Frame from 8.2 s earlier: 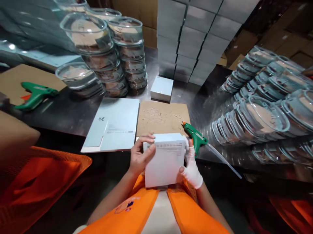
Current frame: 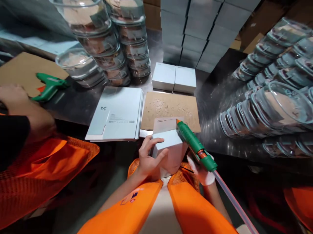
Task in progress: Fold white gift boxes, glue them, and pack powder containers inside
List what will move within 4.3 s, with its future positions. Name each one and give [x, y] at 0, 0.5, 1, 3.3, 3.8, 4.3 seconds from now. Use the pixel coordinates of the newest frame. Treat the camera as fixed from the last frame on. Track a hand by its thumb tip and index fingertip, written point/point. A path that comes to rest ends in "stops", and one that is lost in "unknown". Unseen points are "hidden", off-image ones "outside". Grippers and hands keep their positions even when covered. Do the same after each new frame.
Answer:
green hot glue gun: [196, 146] [200, 129] [200, 132] stops
white gift box: [169, 148] [167, 150] [170, 154] [155, 141] [187, 143] [175, 140]
clear round powder container: [285, 107] [285, 107] [285, 107] [280, 104] [256, 100] [171, 142]
left hand: [166, 148]/[163, 142] [159, 150]/[156, 142] [163, 154]/[158, 146] [154, 154]/[143, 136] [183, 165]/[169, 131] [164, 156]/[157, 137]
right hand: [186, 155]/[190, 157] [200, 130]/[194, 138] [178, 137]/[175, 132] [263, 107]/[297, 82] [281, 109]/outside [207, 151]/[209, 124]

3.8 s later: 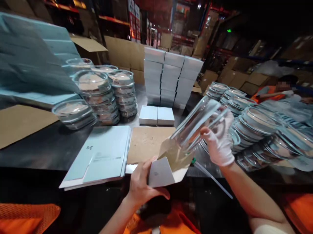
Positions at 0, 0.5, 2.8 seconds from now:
white gift box: [169, 166] [158, 166] [154, 174]
clear round powder container: [198, 127] [156, 170] hidden
left hand: [168, 191]/[152, 157] [149, 187]/[142, 167] [153, 172]/[149, 167]
right hand: [198, 130]/[213, 108] [184, 169]/[182, 146] unknown

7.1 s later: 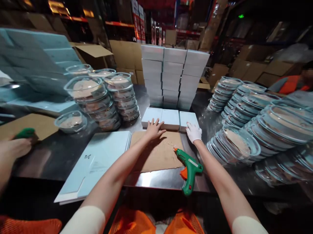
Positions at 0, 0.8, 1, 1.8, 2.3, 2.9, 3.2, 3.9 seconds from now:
white gift box: [95, 162] [95, 162] [95, 162] [97, 158] [127, 219] [136, 230] [117, 214] [158, 206]
left hand: [165, 131]/[163, 122] [167, 130]/[164, 119] [120, 142]/[112, 135] [75, 161]/[66, 156] [109, 223]/[118, 207] outside/[132, 208] [107, 233]/[109, 219] unknown
right hand: [187, 128]/[187, 123] [187, 128]/[188, 121] [196, 176]/[190, 165] [166, 181]/[160, 169] [157, 192]/[154, 194] [156, 221]/outside [173, 216]/[170, 193] [173, 193]/[180, 179]

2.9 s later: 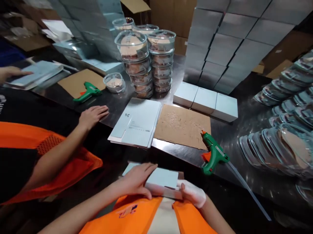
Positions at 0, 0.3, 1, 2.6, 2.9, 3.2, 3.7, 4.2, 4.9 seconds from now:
green hot glue gun: [213, 150] [213, 150] [213, 150] [200, 170] [220, 166] [215, 151] stops
white gift box: [159, 180] [147, 164] [180, 173] [177, 164] [177, 166] [176, 167] [179, 173] [175, 176] [187, 160]
left hand: [153, 193]/[157, 165] [143, 173]/[143, 165] unknown
right hand: [182, 184]/[164, 191] [198, 187]/[194, 169] [201, 170]/[208, 161] [192, 175]/[196, 179] [206, 170]/[206, 168] [214, 150]/[208, 160] [198, 155]/[192, 150] [189, 172]/[182, 163] [213, 178]/[210, 177]

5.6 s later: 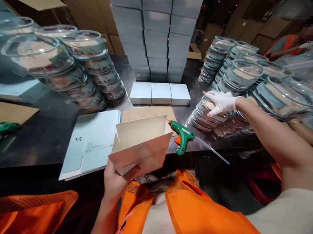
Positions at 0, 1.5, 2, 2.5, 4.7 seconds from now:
white gift box: [142, 147] [163, 143] [149, 144] [145, 145] [147, 157]
clear round powder container: [213, 106] [204, 95] [145, 148] hidden hidden
left hand: [137, 164]/[128, 156] [164, 169]/[142, 140] [141, 171]/[133, 151] [139, 169]/[134, 154] [137, 157]/[133, 151]
right hand: [210, 116]/[208, 90] [213, 91]/[229, 60] [176, 144]/[175, 128] [164, 134]/[166, 126] [180, 131]/[184, 138]

